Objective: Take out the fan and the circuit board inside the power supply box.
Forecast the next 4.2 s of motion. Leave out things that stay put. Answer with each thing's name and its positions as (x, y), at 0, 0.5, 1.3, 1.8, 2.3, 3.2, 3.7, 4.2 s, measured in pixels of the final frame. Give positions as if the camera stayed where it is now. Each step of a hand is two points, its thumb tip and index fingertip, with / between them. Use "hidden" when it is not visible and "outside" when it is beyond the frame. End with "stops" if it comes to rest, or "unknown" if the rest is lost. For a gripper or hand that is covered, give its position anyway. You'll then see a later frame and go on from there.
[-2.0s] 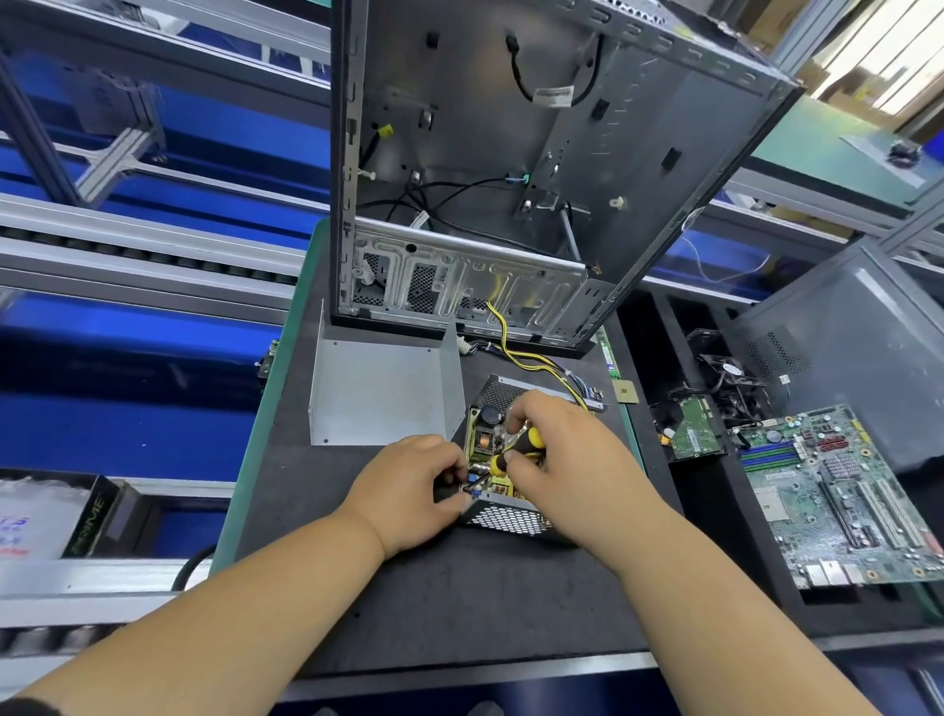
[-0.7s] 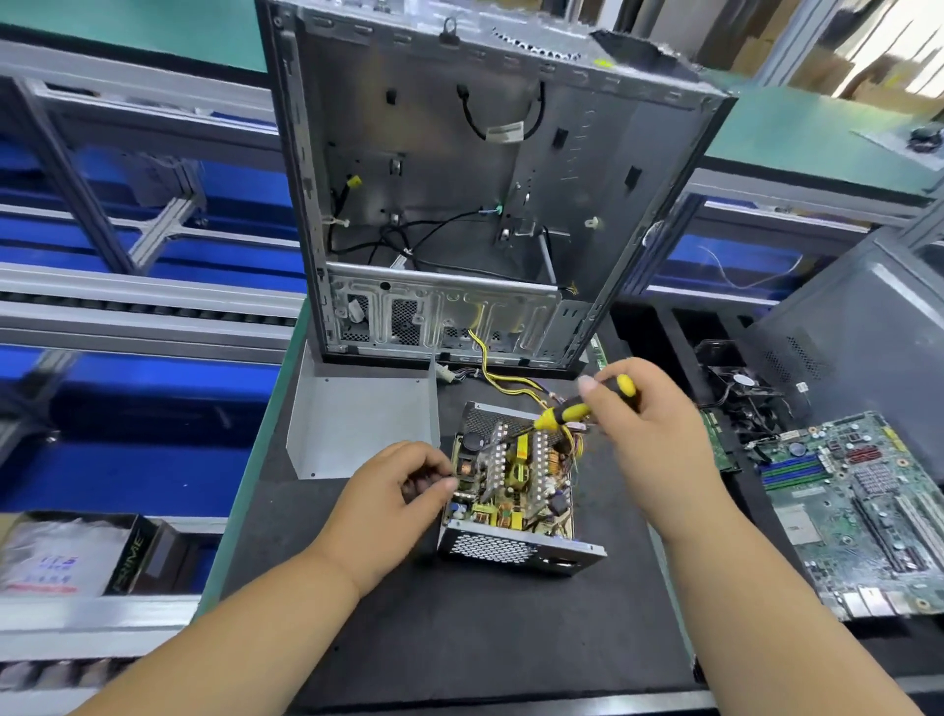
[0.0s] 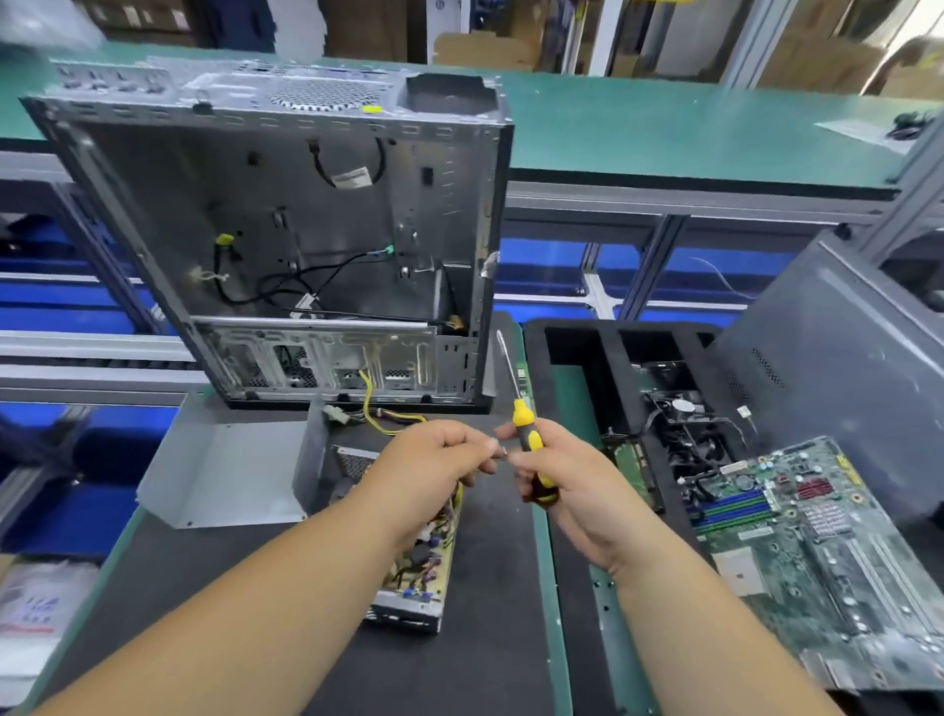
yellow and black screwdriver: (527, 425) (527, 412) (500, 424) (455, 445) (399, 508) (403, 530) (396, 539) (405, 541)
open power supply box with circuit board: (407, 549) (407, 549) (407, 549) (365, 541) (361, 532) (369, 533) (372, 532) (378, 532)
left hand: (491, 441)/(502, 455) (478, 428)/(493, 441) (356, 476)/(376, 470) (333, 500)/(345, 492) (342, 526)/(350, 514) (361, 517)/(375, 511) (362, 517)/(378, 513) (364, 523)/(388, 491)
right hand: (505, 458)/(493, 440) (506, 436)/(509, 438) (507, 444)/(511, 432) (458, 442)/(462, 440) (382, 514)/(393, 504) (385, 538)/(394, 526) (384, 558)/(381, 541) (378, 543)/(393, 535)

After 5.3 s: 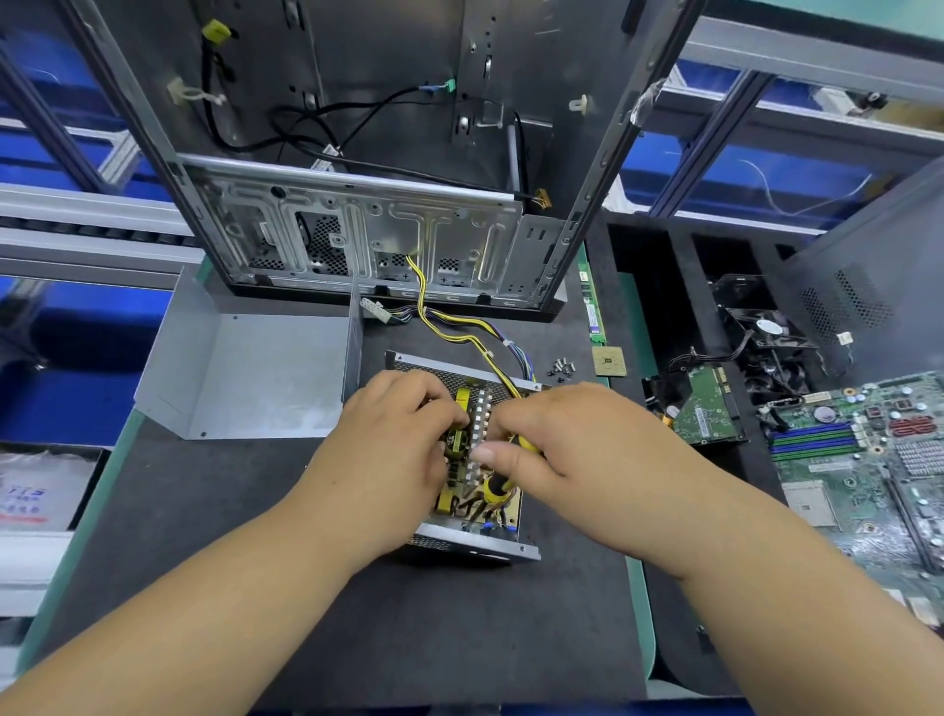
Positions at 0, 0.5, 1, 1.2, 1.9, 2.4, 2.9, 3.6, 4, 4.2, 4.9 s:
right hand: (469, 444)/(488, 450) (485, 457)/(479, 450) (487, 450)/(484, 443) (463, 447)/(479, 450) (470, 440)/(484, 441) (475, 467)/(480, 465) (483, 462)/(488, 455) (470, 447)/(474, 436) (466, 440)/(484, 436) (492, 462)/(482, 443) (514, 472)/(485, 454)

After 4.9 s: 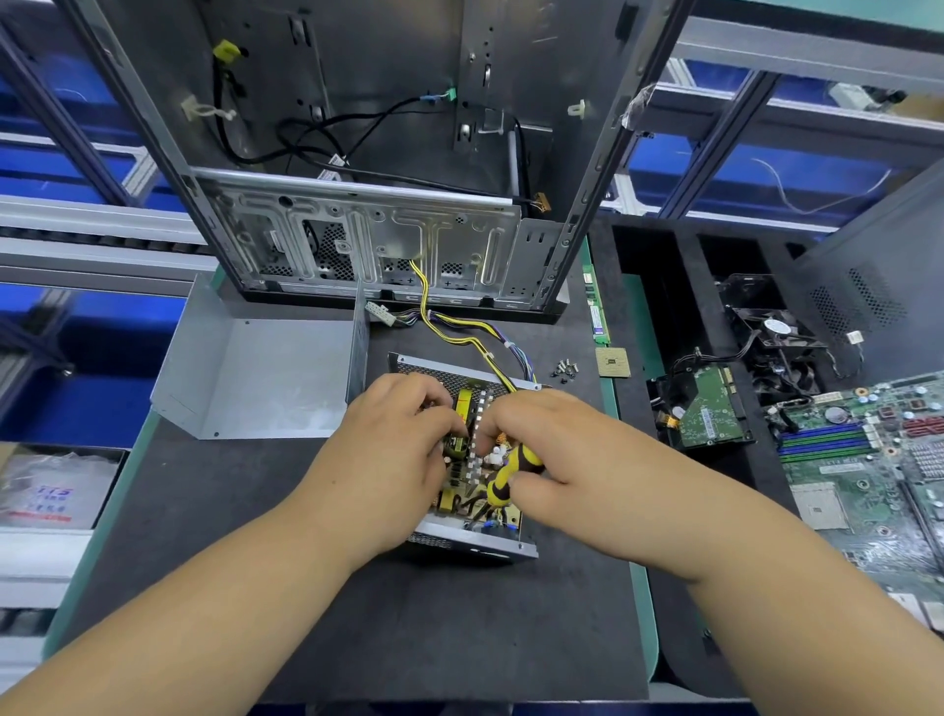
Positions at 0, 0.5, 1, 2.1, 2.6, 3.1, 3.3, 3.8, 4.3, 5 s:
yellow and black screwdriver: (507, 475) (507, 474) (506, 468) (506, 472) (506, 468) (510, 468) (513, 465) (522, 462) (515, 474) (539, 445)
left hand: (430, 450)/(462, 435) (440, 458)/(466, 437) (439, 461)/(466, 437) (443, 457)/(467, 433) (441, 456)/(467, 434) (438, 455)/(462, 435) (439, 454)/(467, 433) (438, 455)/(465, 433) (436, 455)/(465, 430) (433, 427)/(464, 409)
right hand: (510, 470)/(482, 452) (494, 467)/(491, 453) (496, 464)/(489, 444) (476, 458)/(495, 447) (471, 455)/(495, 445) (474, 453)/(498, 432) (487, 462)/(487, 440) (532, 467)/(511, 454) (518, 478)/(498, 466) (553, 447)/(539, 430)

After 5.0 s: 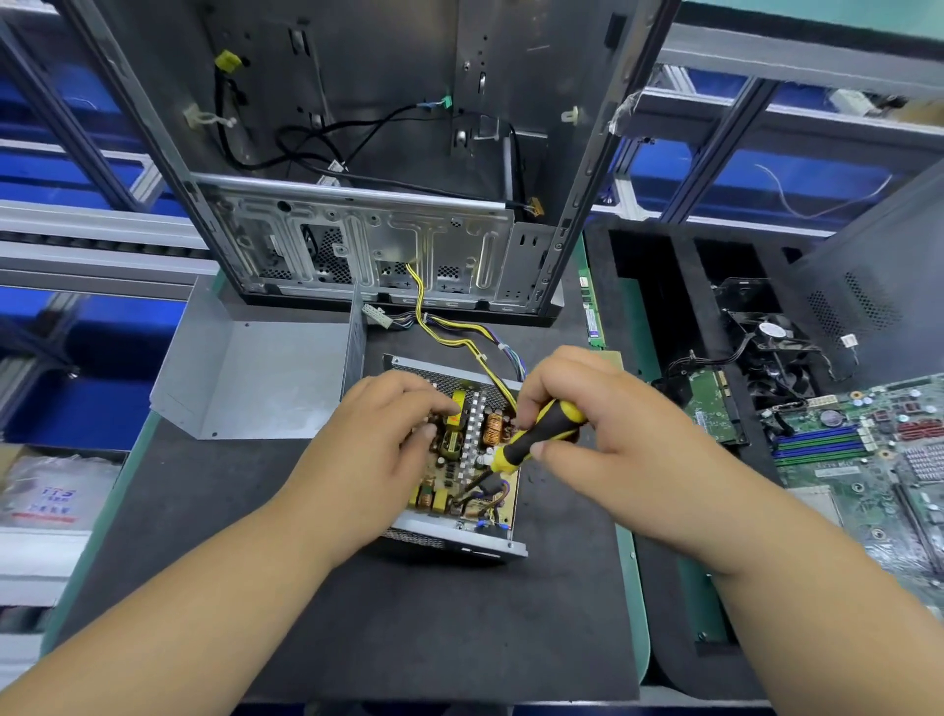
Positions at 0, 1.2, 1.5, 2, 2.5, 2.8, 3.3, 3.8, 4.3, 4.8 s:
yellow and black screwdriver: (524, 444) (763, 312) (772, 320) (689, 301) (638, 341) (615, 375) (602, 379) (616, 381) (600, 371) (595, 377)
open power supply box with circuit board: (453, 461) (433, 475) (433, 475) (433, 475) (440, 467) (441, 469) (433, 471) stops
left hand: (424, 428)/(455, 411) (549, 355)/(557, 360) (532, 358)/(537, 364) (497, 333)/(515, 331) (490, 402)/(492, 352) (544, 407)/(555, 366) (525, 414)/(526, 396) (523, 435)/(523, 395) stops
right hand: (538, 447)/(522, 430) (767, 315)/(789, 296) (775, 322)/(796, 307) (689, 299)/(708, 282) (630, 320)/(647, 319) (607, 356)/(626, 356) (588, 366)/(604, 361) (594, 374)/(595, 373) (577, 371)/(570, 363) (584, 364)/(586, 368)

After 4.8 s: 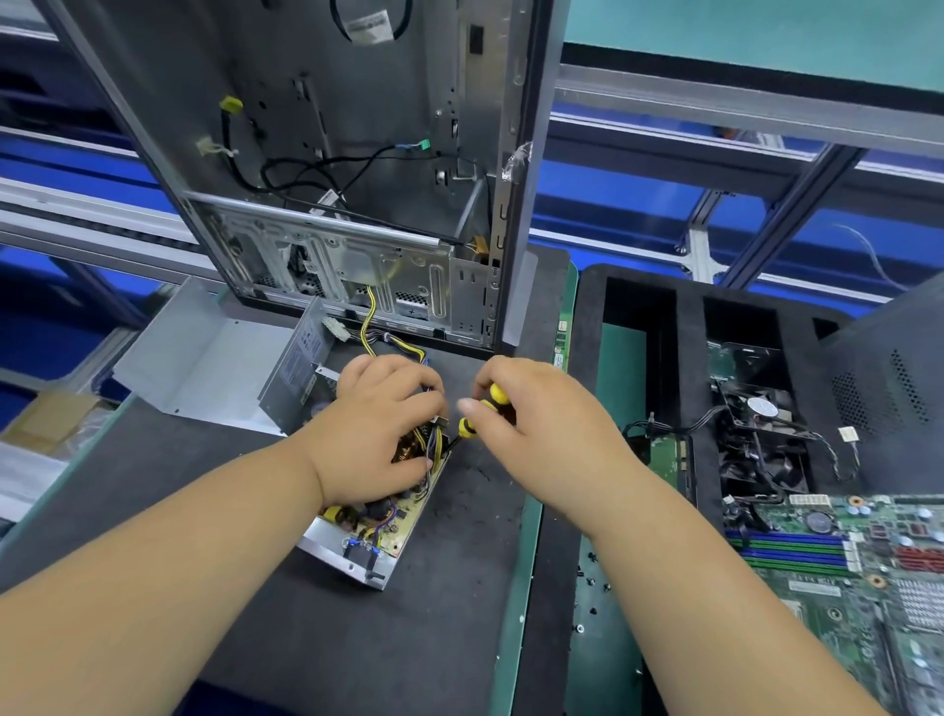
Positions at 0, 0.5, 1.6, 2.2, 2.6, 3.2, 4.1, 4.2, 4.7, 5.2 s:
yellow and black screwdriver: (478, 416) (479, 411) (483, 420) (484, 423) (484, 423) (489, 426) (486, 423) (486, 424) (492, 428) (492, 445)
right hand: (461, 400)/(477, 406) (470, 403)/(476, 403) (467, 394)/(479, 403) (468, 390)/(486, 408) (474, 407)/(485, 396) (472, 401)/(497, 407) (465, 397)/(491, 391) (472, 399)/(490, 393) (477, 406)/(498, 403) (482, 415)/(502, 407)

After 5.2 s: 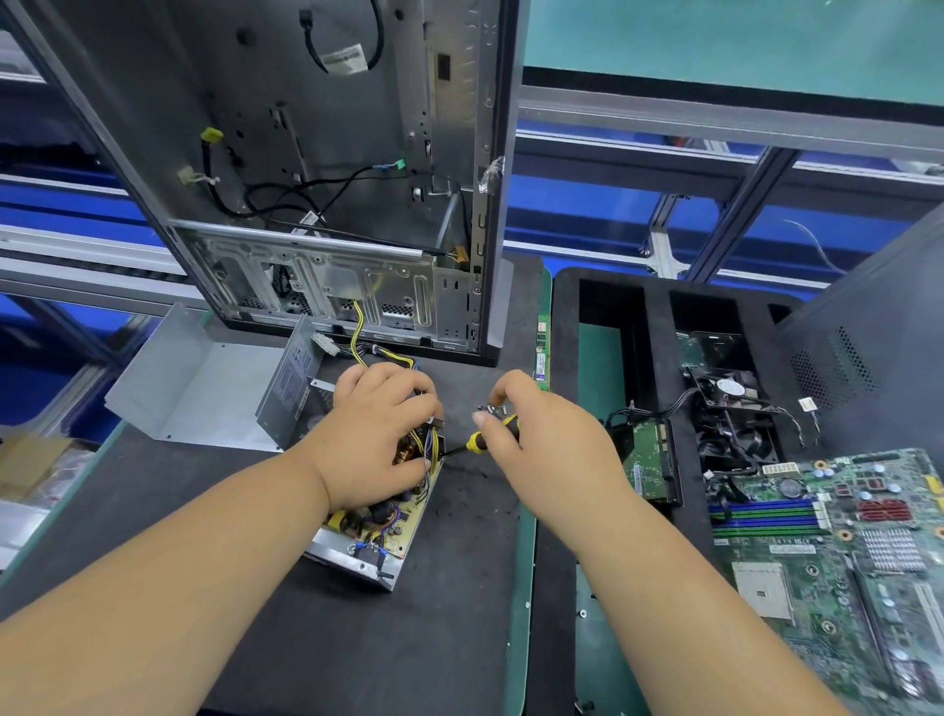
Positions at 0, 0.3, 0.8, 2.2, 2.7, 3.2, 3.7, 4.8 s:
yellow and black screwdriver: (487, 438) (488, 435) (501, 430) (485, 436) (481, 437) (463, 435) (464, 435) (479, 438)
right hand: (475, 411)/(493, 403) (498, 446)/(477, 421) (505, 423)/(498, 410) (490, 433)/(479, 425) (484, 433)/(473, 425) (453, 423)/(453, 410) (452, 410)/(472, 398) (469, 434)/(477, 433)

